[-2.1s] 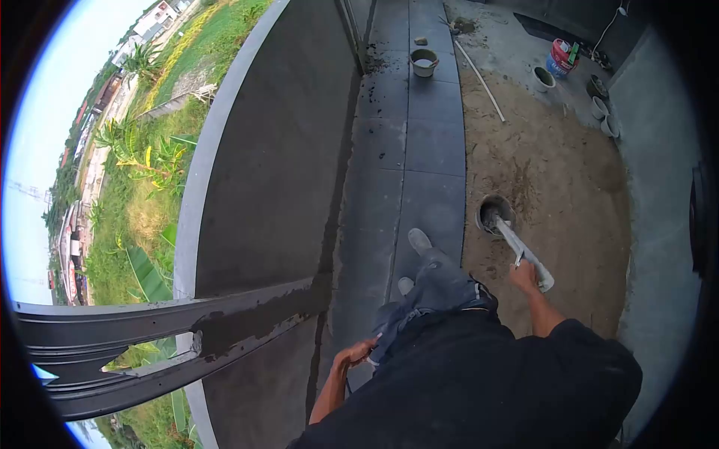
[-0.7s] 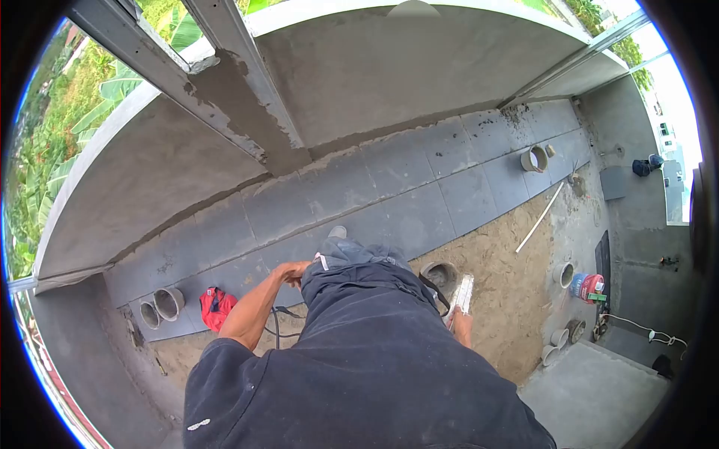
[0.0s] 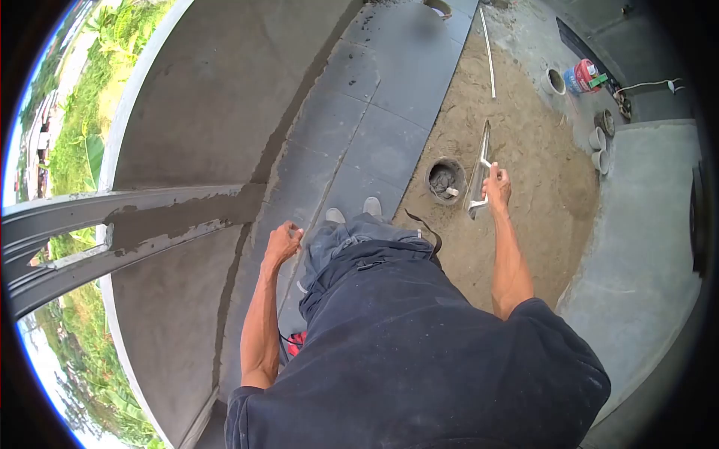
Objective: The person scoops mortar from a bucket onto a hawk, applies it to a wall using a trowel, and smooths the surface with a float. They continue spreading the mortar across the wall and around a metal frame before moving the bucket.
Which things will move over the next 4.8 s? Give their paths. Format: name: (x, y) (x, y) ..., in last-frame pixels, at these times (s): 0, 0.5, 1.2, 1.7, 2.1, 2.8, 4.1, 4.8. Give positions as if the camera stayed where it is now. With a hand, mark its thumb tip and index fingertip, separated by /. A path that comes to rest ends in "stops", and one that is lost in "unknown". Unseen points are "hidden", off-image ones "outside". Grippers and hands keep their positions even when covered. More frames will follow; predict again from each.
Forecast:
rectangular steel finishing float: (481, 168) (390, 168) (262, 247) (269, 217) (287, 197) (291, 198) (312, 194) (320, 192)
left hand: (300, 231)/(297, 232) (340, 200)/(346, 224) (257, 271)/(273, 269) (267, 239)/(276, 237) (291, 212)/(296, 210) (289, 210)/(299, 207) (308, 207)/(314, 211) (316, 205)/(322, 210)
right hand: (489, 165)/(488, 176) (401, 170)/(385, 167) (290, 240)/(297, 231) (361, 242)/(384, 240) (388, 228)/(397, 223) (418, 195)/(421, 197) (462, 191)/(463, 191) (459, 193)/(458, 193)

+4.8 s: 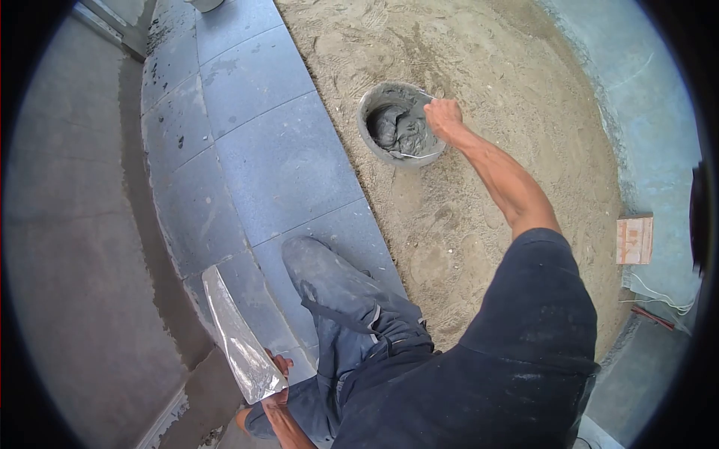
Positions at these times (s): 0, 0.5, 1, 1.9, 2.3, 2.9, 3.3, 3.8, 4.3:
rectangular steel finishing float: (240, 337) (241, 333) (241, 345) (236, 296) (262, 208) (405, 177) (393, 134) (360, 121) (315, 115)
pointed trowel with white handle: (422, 123) (434, 118) (423, 126) (422, 134) (437, 127) (490, 96) (481, 136) (545, 88) (461, 182)
left hand: (253, 362)/(271, 355) (251, 361)/(269, 353) (253, 372)/(271, 365) (245, 332)/(255, 321) (252, 234)/(271, 223) (377, 179)/(416, 183) (367, 155)/(407, 166) (321, 151)/(358, 151) (303, 144)/(333, 147)
right hand: (434, 116)/(434, 118) (444, 118)/(444, 120) (441, 137)/(442, 134) (432, 134)/(428, 146) (459, 143)/(442, 149) (486, 154)/(505, 127) (485, 176)/(499, 155) (573, 163)/(556, 122) (515, 212)/(494, 215)

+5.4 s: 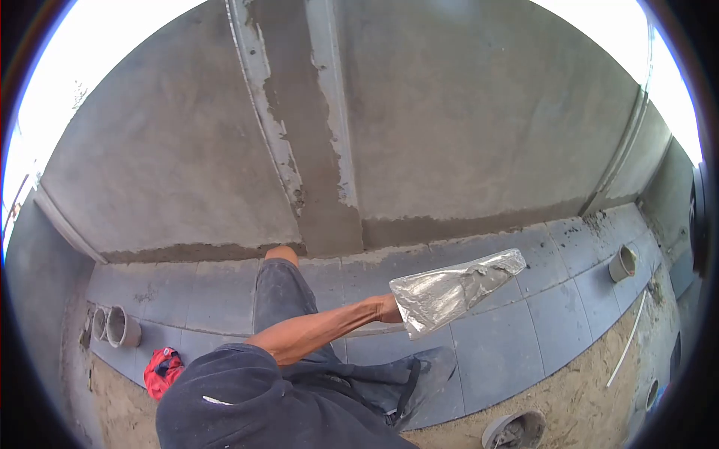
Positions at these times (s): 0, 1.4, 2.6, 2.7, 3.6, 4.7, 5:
rectangular steel finishing float: (455, 292) (331, 233) (289, 149) (273, 158) (291, 167) (285, 151) (289, 142)
left hand: (426, 288)/(440, 296) (194, 71)/(185, 61) (209, 65)/(195, 49) stops
right hand: (538, 445)/outside (345, 237)/(338, 225) (285, 159)/(298, 165) (273, 169)/(285, 174) (292, 168)/(290, 177) (280, 153)/(283, 164) (291, 143)/(289, 155)

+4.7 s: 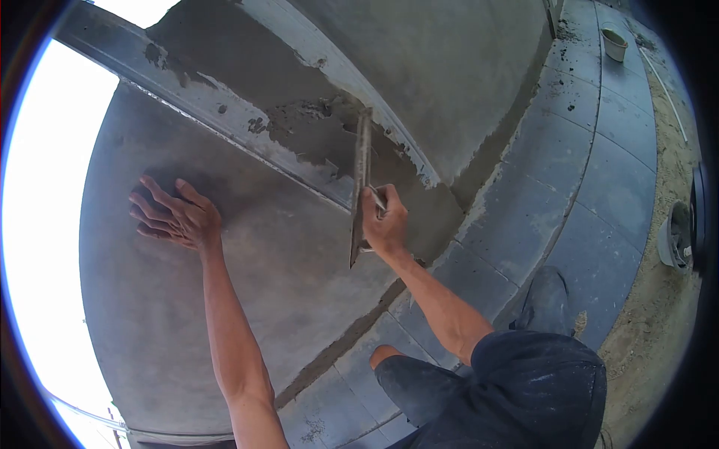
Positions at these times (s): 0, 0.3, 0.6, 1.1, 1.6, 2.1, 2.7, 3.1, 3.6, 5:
rectangular steel finishing float: (361, 185) (352, 175) (245, 154) (300, 91) (348, 158) (319, 145) (308, 142) (208, 94) (243, 87) (245, 120)
right hand: (361, 192)/(369, 201) (358, 173)/(362, 188) (252, 144)/(271, 155) (308, 111)/(328, 103) (354, 156)/(364, 166) (322, 140)/(334, 143) (313, 137)/(324, 148) (208, 74)/(229, 93) (258, 101)/(278, 89) (249, 113)/(270, 101)

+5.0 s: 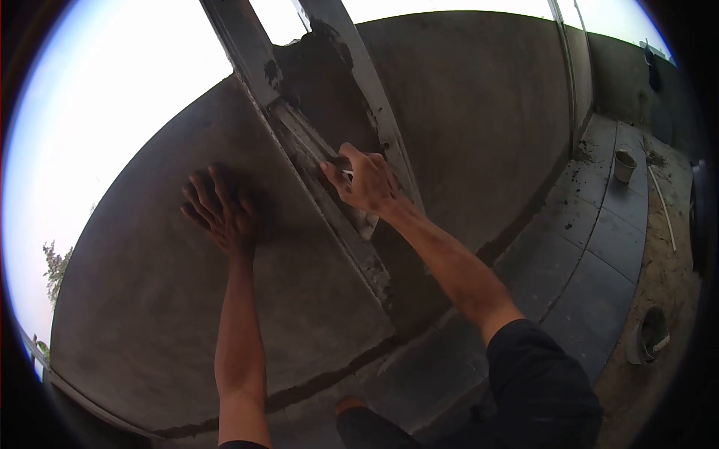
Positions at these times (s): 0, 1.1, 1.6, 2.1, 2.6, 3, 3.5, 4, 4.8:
rectangular steel finishing float: (322, 166) (337, 62) (321, 119) (341, 68) (370, 107) (319, 111) (406, 181) (360, 157) (355, 97)
right hand: (330, 162)/(346, 160) (330, 59)/(351, 56) (319, 122)/(335, 114) (334, 81)/(352, 72) (380, 107)/(399, 107) (319, 113)/(338, 106) (409, 197)/(418, 193) (365, 187)/(377, 192) (345, 110)/(361, 125)

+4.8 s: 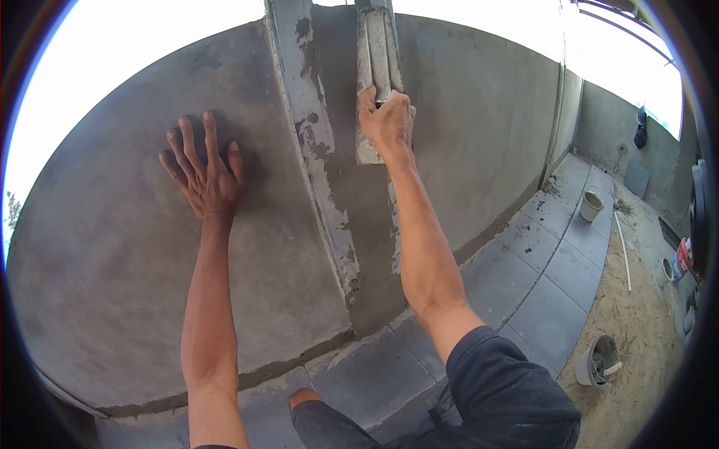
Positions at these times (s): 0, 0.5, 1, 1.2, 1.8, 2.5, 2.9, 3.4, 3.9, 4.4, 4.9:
rectangular steel finishing float: (379, 81) (363, 82) (381, 119) (378, 102) (368, 64) (361, 149) (391, 171) (363, 125) (399, 147) (377, 221) (400, 224)
right hand: (366, 91)/(374, 110) (356, 94)/(363, 117) (370, 129)/(376, 144) (367, 124)/(376, 139) (349, 63)/(359, 92) (361, 172)/(369, 185) (387, 182)/(392, 197) (356, 145)/(367, 158) (394, 155)/(399, 170) (376, 240)/(379, 246) (398, 237)/(401, 245)

